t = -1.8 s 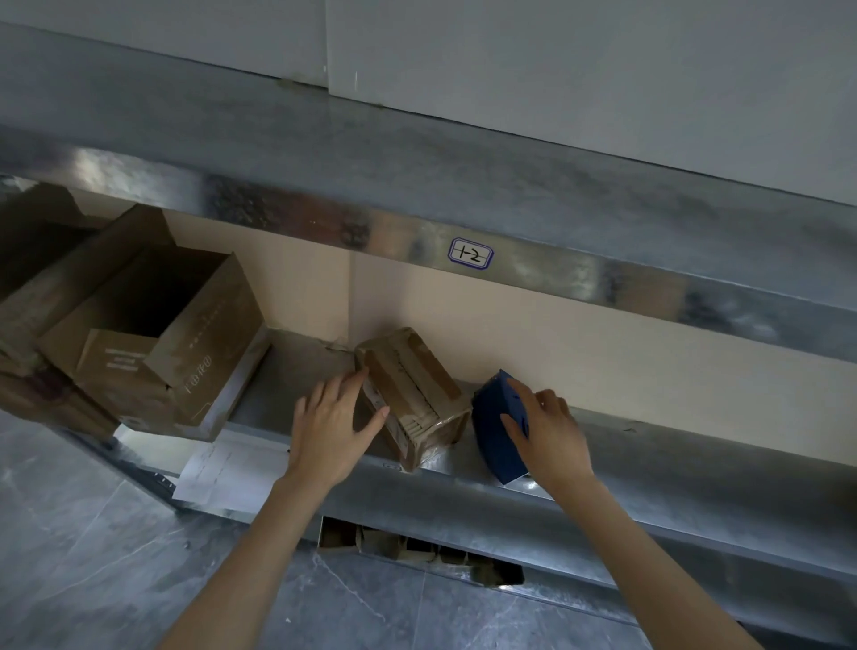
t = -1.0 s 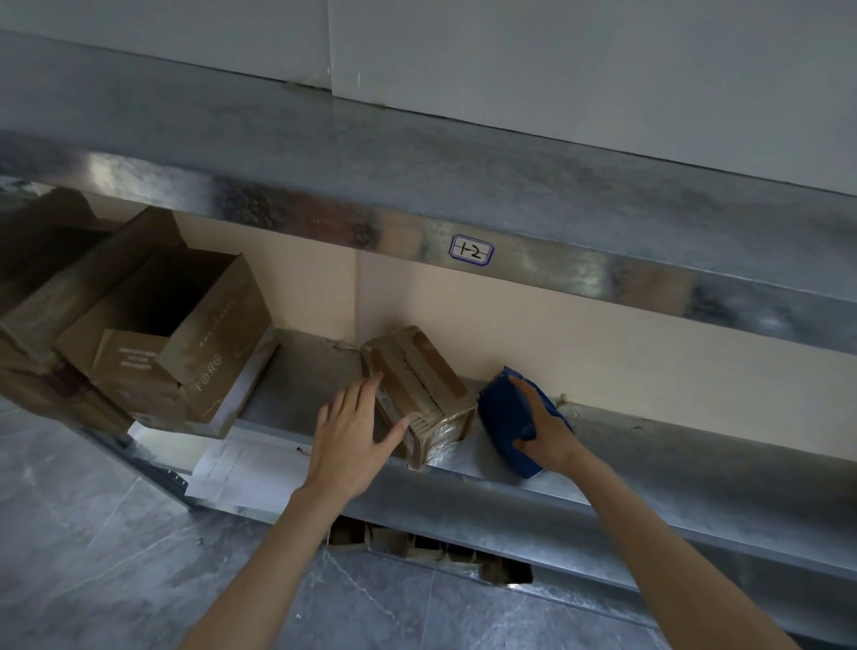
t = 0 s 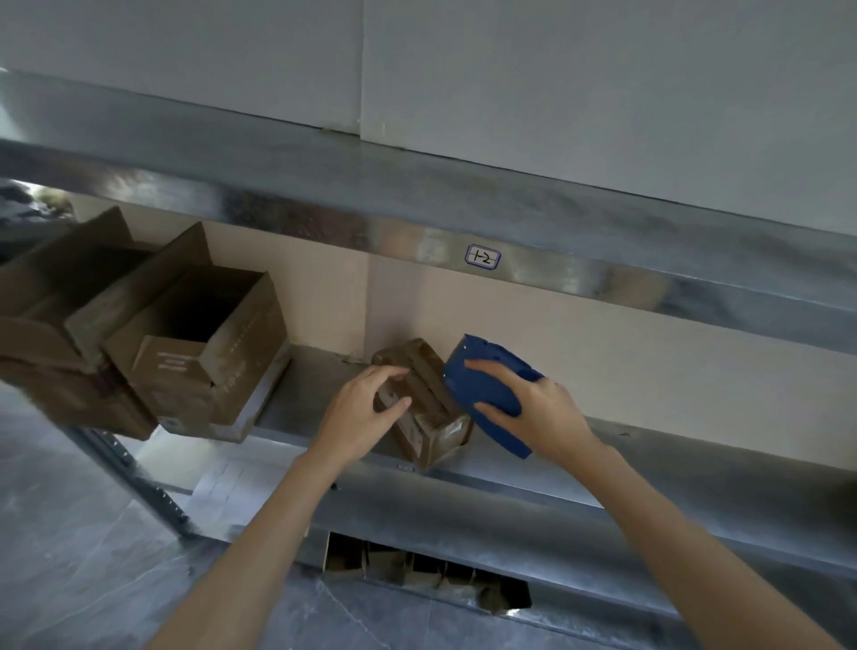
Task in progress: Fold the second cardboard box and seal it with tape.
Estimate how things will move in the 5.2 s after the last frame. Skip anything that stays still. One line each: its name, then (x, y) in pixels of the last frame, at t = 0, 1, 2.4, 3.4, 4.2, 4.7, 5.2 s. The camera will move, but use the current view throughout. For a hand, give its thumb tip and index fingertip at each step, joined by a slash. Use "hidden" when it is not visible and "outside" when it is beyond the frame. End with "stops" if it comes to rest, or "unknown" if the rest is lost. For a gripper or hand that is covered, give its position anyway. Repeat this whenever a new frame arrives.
blue tape dispenser: (498, 393) (509, 451) (559, 426) (551, 425) (548, 423) (550, 421) (529, 433)
left hand: (409, 397)/(410, 369) (429, 440)/(440, 436) (408, 438)/(407, 437) (409, 428)/(417, 417) (412, 422)/(416, 414) (446, 439)/(428, 413) (403, 453)/(397, 410)
right hand: (481, 401)/(472, 358) (504, 481)/(470, 439) (552, 438)/(522, 404) (541, 439)/(514, 405) (537, 435)/(512, 400) (541, 446)/(522, 398) (527, 452)/(491, 415)

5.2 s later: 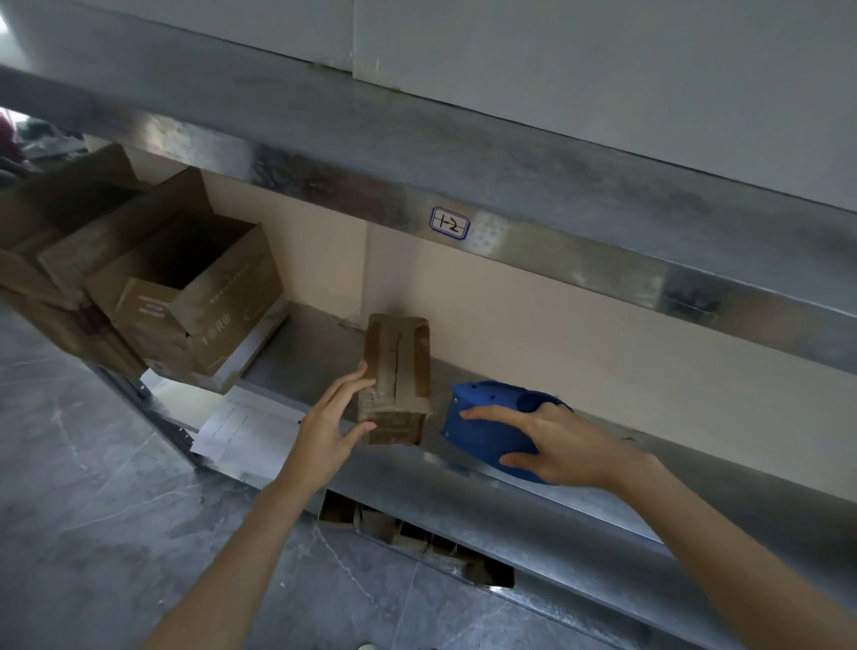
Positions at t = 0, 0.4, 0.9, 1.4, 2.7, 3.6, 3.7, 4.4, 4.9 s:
small taped cardboard box: (396, 379) (396, 379) (397, 378) (399, 380) (403, 380) (414, 378) stops
blue tape dispenser: (505, 428) (511, 434) (514, 438) (521, 454) (495, 411) (503, 416) (504, 415) (518, 409) (518, 409)
left hand: (375, 427)/(374, 383) (376, 427)/(376, 381) (376, 426)/(376, 380) (377, 427)/(377, 381) (382, 425)/(380, 382) (400, 432)/(393, 386) (400, 432)/(393, 385) (400, 418)/(393, 386) (408, 410)/(394, 377)
right hand: (500, 447)/(465, 403) (513, 453)/(477, 412) (516, 459)/(481, 416) (522, 478)/(483, 433) (468, 423)/(461, 377) (497, 416)/(501, 364) (493, 413)/(493, 361) (430, 413)/(428, 362) (420, 410)/(433, 359)

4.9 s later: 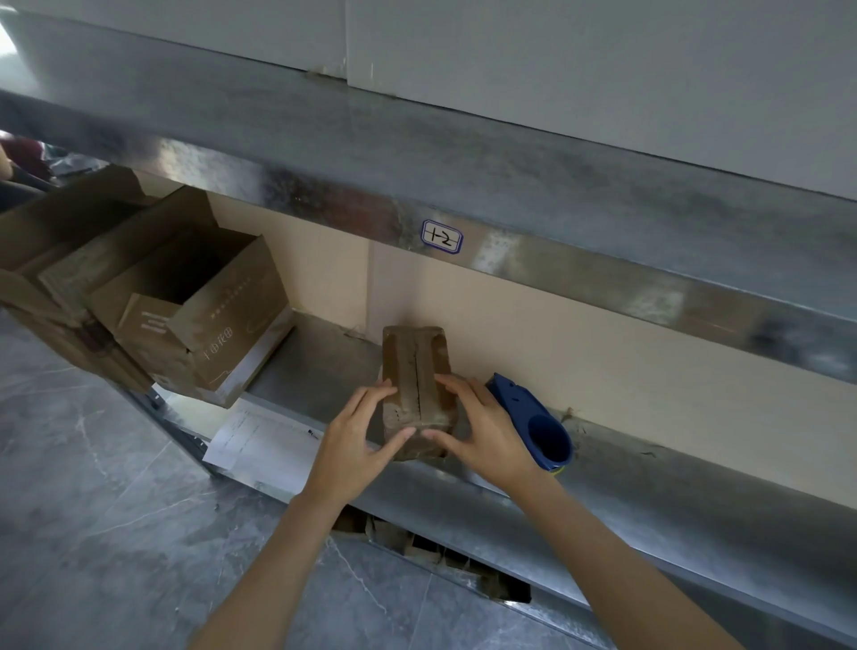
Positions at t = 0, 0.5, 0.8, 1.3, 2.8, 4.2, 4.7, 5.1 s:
small taped cardboard box: (418, 390) (415, 392) (416, 392) (418, 391) (391, 393) (385, 393) stops
left hand: (412, 427)/(397, 391) (391, 414)/(394, 388) (387, 418)/(394, 386) (379, 420)/(392, 387) (378, 428)/(352, 390) (380, 391)/(361, 344) (379, 397)/(359, 347) (367, 411)/(343, 342)
right hand: (424, 426)/(438, 373) (438, 401)/(440, 365) (451, 406)/(442, 376) (465, 417)/(443, 383) (392, 433)/(387, 406) (394, 386)/(416, 358) (396, 388)/(410, 362) (396, 389)/(428, 358)

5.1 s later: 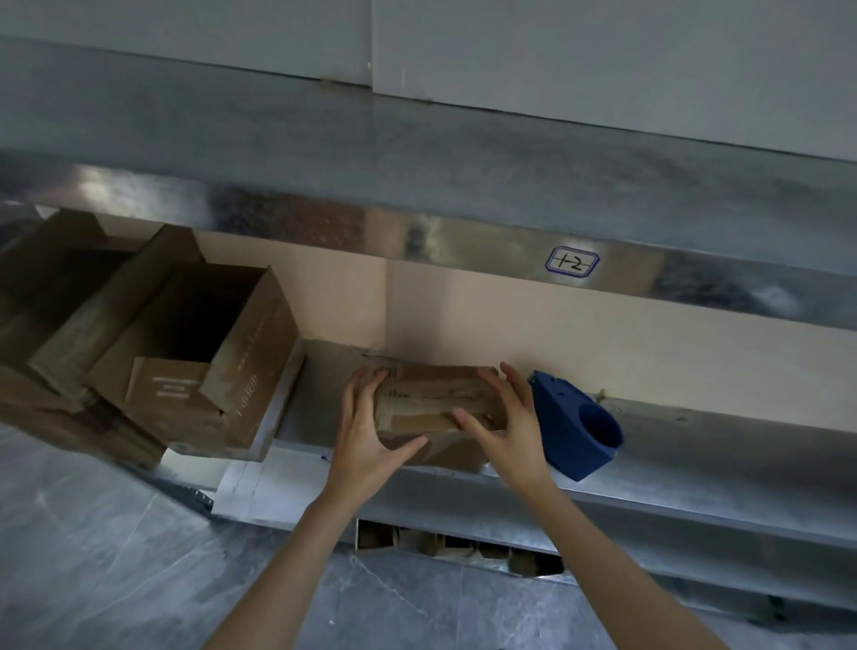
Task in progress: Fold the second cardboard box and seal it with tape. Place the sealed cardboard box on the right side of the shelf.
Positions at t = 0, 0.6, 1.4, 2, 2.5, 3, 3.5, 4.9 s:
small taped cardboard box: (437, 413) (441, 394) (736, 387) outside outside outside outside outside
left hand: (428, 438)/(386, 369) (420, 419)/(385, 354) (698, 408)/(679, 315) outside outside outside outside (550, 507)/(465, 437)
right hand: (457, 410)/(478, 370) (459, 420)/(493, 367) (783, 439)/(847, 396) outside outside outside outside (629, 439)/(628, 366)

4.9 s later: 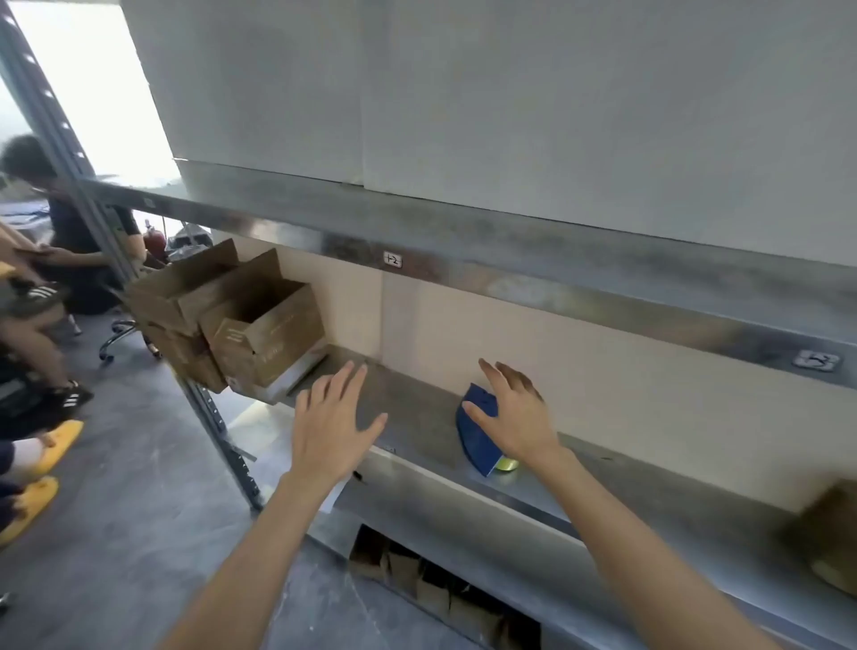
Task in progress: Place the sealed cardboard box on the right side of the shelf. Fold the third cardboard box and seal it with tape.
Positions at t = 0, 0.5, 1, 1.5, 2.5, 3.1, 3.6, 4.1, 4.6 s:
medium cardboard box with white print and stripe: (268, 339) (268, 339) (255, 316) (249, 313) (347, 349) (349, 348) (354, 351) (358, 357) (360, 361)
left hand: (383, 410)/(359, 372) (290, 354)/(267, 325) (272, 337)/(261, 318) (267, 345)/(271, 327) (336, 366)/(343, 354) (333, 367)/(334, 345) (336, 360)/(334, 330) (342, 361)/(338, 316) (340, 362)/(345, 340)
right hand: (466, 399)/(485, 358) (369, 343)/(382, 313) (330, 325)/(336, 300) (317, 326)/(325, 300) (389, 377)/(392, 372) (382, 380)/(387, 357) (391, 377)/(413, 338) (401, 376)/(431, 337) (400, 375)/(414, 357)

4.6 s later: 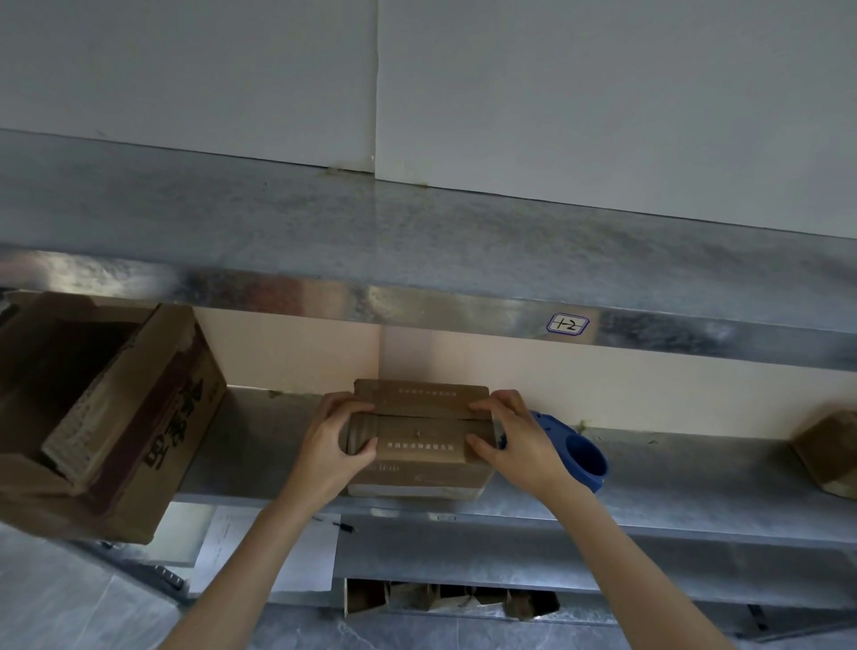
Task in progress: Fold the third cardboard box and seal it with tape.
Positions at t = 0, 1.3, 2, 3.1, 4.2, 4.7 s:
blue tape dispenser: (568, 453) (558, 455) (561, 451) (466, 413) (452, 445) (450, 449)
medium cardboard box with white print and stripe: (420, 438) (453, 440) (452, 441) (438, 450) stops
left hand: (375, 440)/(373, 408) (433, 441)/(417, 408) (431, 442)/(417, 406) (417, 438)/(400, 403) (385, 417)/(409, 406) (380, 416)/(409, 405)
right hand: (470, 436)/(473, 405) (548, 465)/(553, 428) (559, 457)/(559, 407) (447, 415)/(441, 370) (446, 454)/(419, 409) (441, 470)/(418, 406)

